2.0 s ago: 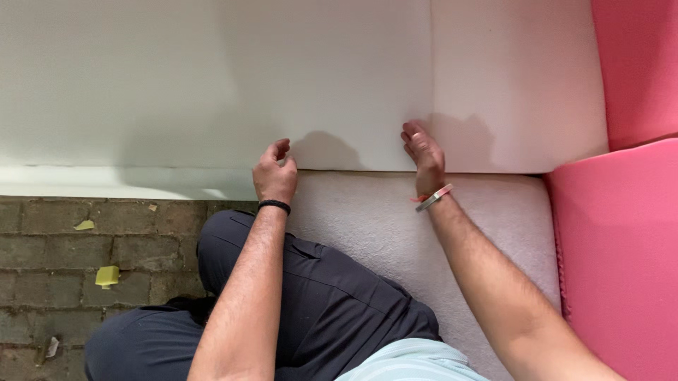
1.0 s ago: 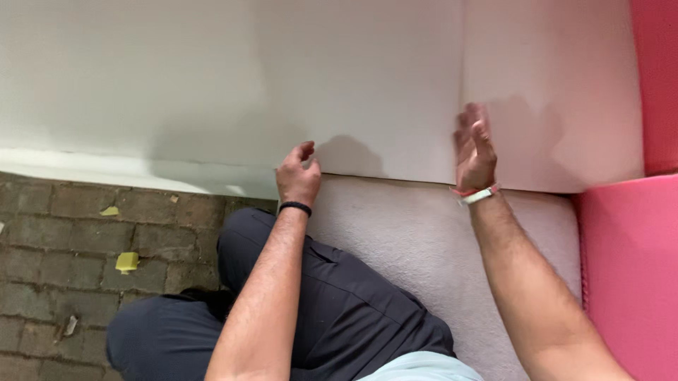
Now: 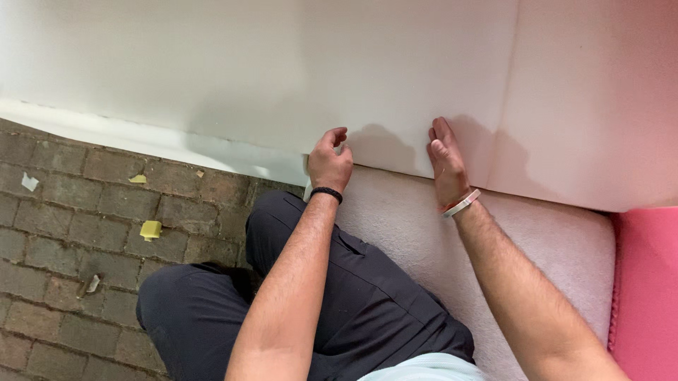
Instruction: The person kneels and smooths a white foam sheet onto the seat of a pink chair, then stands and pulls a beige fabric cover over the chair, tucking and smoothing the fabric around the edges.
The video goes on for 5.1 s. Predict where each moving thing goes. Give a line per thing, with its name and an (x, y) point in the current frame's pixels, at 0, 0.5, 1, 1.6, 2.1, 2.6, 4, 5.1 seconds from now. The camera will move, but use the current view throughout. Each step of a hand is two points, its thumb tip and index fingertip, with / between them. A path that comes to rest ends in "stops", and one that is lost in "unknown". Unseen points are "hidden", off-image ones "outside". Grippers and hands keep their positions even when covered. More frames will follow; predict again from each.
white foam sheet: (355, 79) (356, 84) (359, 95) (351, 100) (345, 100) (339, 93) (338, 80) (341, 90)
left hand: (345, 145)/(343, 129) (347, 144)/(345, 129) (347, 148)/(346, 135) (337, 152)/(335, 138) (327, 157)/(324, 139) (330, 153)/(325, 131) (363, 162)/(334, 115) (356, 171)/(329, 122)
right hand: (435, 141)/(441, 118) (418, 153)/(428, 120) (403, 150)/(412, 118) (375, 148)/(388, 119) (363, 147)/(377, 119) (358, 149)/(375, 112) (355, 167)/(365, 124) (379, 167)/(408, 121)

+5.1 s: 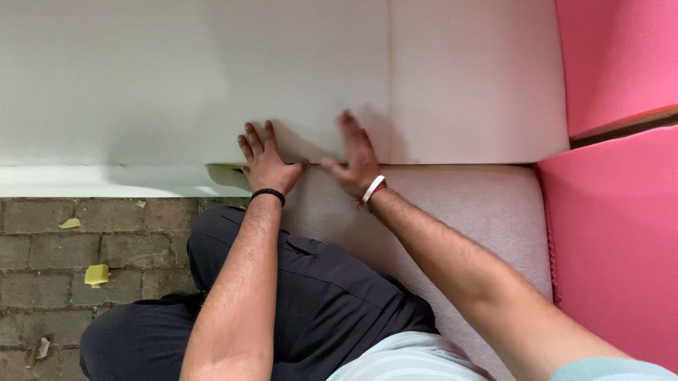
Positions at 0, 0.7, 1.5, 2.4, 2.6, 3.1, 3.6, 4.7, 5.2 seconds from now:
white foam sheet: (270, 87) (262, 72) (259, 62) (173, 88) (175, 87) (134, 91) (150, 95) (189, 100) (190, 98)
left hand: (304, 164)/(268, 121) (294, 155)/(269, 116) (219, 131)/(205, 118) (186, 134)/(172, 104) (190, 131)/(174, 98) (150, 117)/(166, 97) (176, 177)/(151, 113) (264, 190)/(270, 138) (257, 165)/(260, 117)
right hand: (322, 155)/(340, 106) (319, 160)/(332, 116) (289, 167)/(294, 119) (289, 199)/(299, 157) (289, 197)/(300, 154) (280, 174)/(290, 125) (282, 172)/(289, 119) (276, 178)/(286, 127) (282, 170)/(312, 122)

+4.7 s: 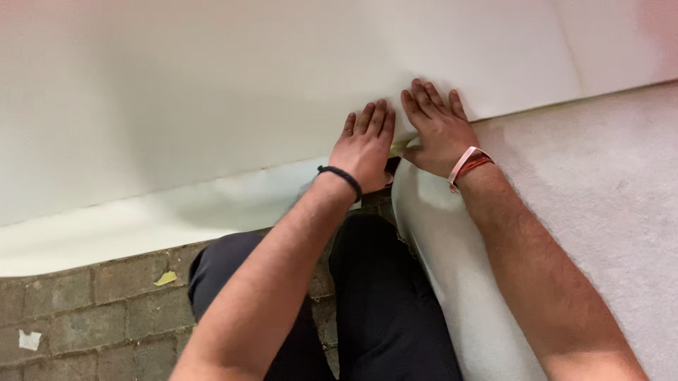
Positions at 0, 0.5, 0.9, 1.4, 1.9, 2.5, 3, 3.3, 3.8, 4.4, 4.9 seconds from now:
white foam sheet: (297, 85) (294, 85) (295, 88) (288, 83) (295, 76) (296, 62) (295, 66) (296, 67) (306, 72) (319, 74) (318, 70)
left hand: (387, 173)/(391, 107) (370, 149)/(375, 86) (370, 130)/(374, 85) (370, 151)/(374, 90) (380, 152)/(373, 87) (378, 145)/(377, 84) (377, 164)/(377, 89) (377, 156)/(375, 83) (388, 161)/(384, 85) (387, 151)/(391, 92) (399, 151)/(396, 83)
right hand: (401, 154)/(408, 89) (405, 144)/(438, 75) (406, 141)/(430, 80) (402, 146)/(425, 81) (398, 150)/(419, 79) (387, 152)/(378, 63) (390, 152)/(381, 78) (387, 164)/(385, 84) (400, 155)/(413, 119) (404, 162)/(424, 82) (391, 159)/(401, 68)

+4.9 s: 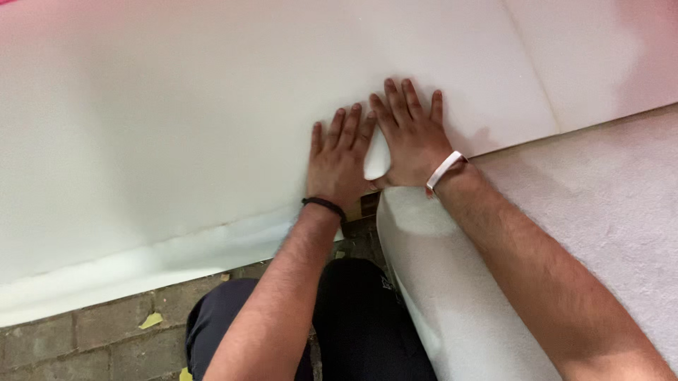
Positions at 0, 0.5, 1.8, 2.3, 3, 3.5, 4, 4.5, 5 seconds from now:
white foam sheet: (291, 106) (282, 107) (291, 102) (294, 104) (295, 111) (298, 107) (303, 100) (299, 109) (302, 111)
left hand: (381, 183)/(373, 115) (372, 199)/(373, 124) (375, 187)/(375, 119) (366, 179)/(374, 119) (373, 180)/(373, 115) stops
right hand: (372, 192)/(377, 99) (383, 198)/(414, 118) (542, 131)/(526, 52) (447, 153)/(470, 110) (449, 166)/(465, 143) (437, 173)/(451, 163) (470, 137)/(470, 143) (528, 123)/(432, 130) (545, 128)/(463, 112)

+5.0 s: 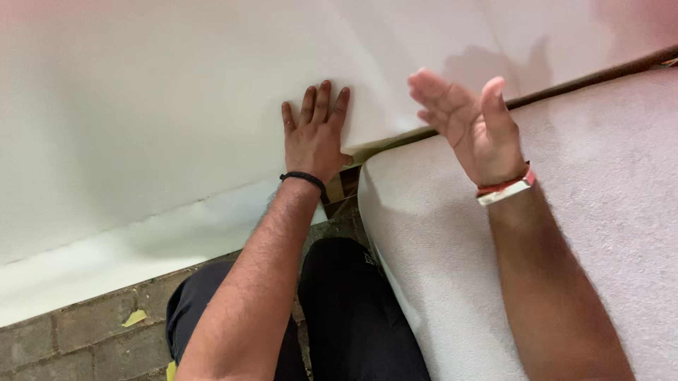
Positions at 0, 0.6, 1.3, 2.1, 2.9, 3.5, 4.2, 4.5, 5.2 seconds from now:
white foam sheet: (273, 90) (274, 84) (276, 84) (280, 82) (286, 80) (280, 78) (279, 74) (284, 76) (284, 78)
left hand: (348, 163)/(346, 88) (348, 162)/(346, 90) (348, 161)/(345, 89) (348, 160)/(347, 89) (356, 160)/(355, 91) stops
right hand: (507, 89)/(433, 82) (532, 69)/(471, 69) (425, 102)/(432, 89) (421, 104)/(442, 84) (406, 144)/(439, 98) (410, 148)/(440, 94) (408, 152)/(436, 95) (411, 151)/(437, 97) (416, 149)/(439, 97)

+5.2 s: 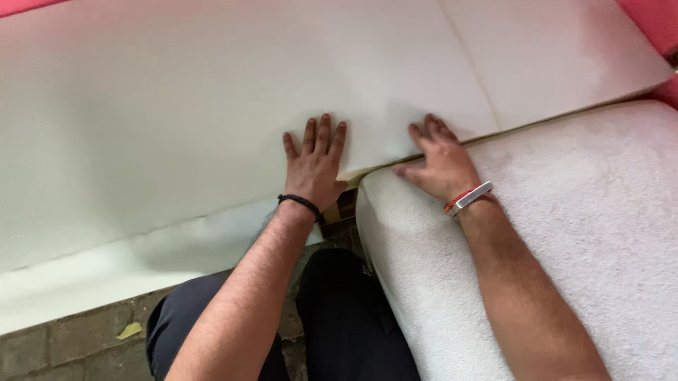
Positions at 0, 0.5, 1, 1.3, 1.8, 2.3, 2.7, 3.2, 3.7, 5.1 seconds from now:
white foam sheet: (275, 108) (252, 119) (248, 130) (243, 129) (250, 130) (253, 123) (252, 120) (266, 112) (276, 112) (277, 112)
left hand: (345, 187)/(342, 121) (302, 137)/(289, 110) (288, 205)/(262, 138) (289, 202)/(271, 138) (300, 202)/(276, 133) (311, 199)/(292, 132) (335, 181)/(323, 136) (362, 165)/(372, 153) (383, 163)/(379, 157) (387, 154)/(380, 154)
right hand: (395, 172)/(416, 125) (355, 166)/(357, 156) (346, 162)/(339, 176) (352, 156)/(341, 171) (387, 137)/(380, 154) (376, 160)/(376, 156) (419, 142)/(420, 134) (397, 160)/(391, 149) (399, 148)/(398, 150) (399, 166)/(396, 145)

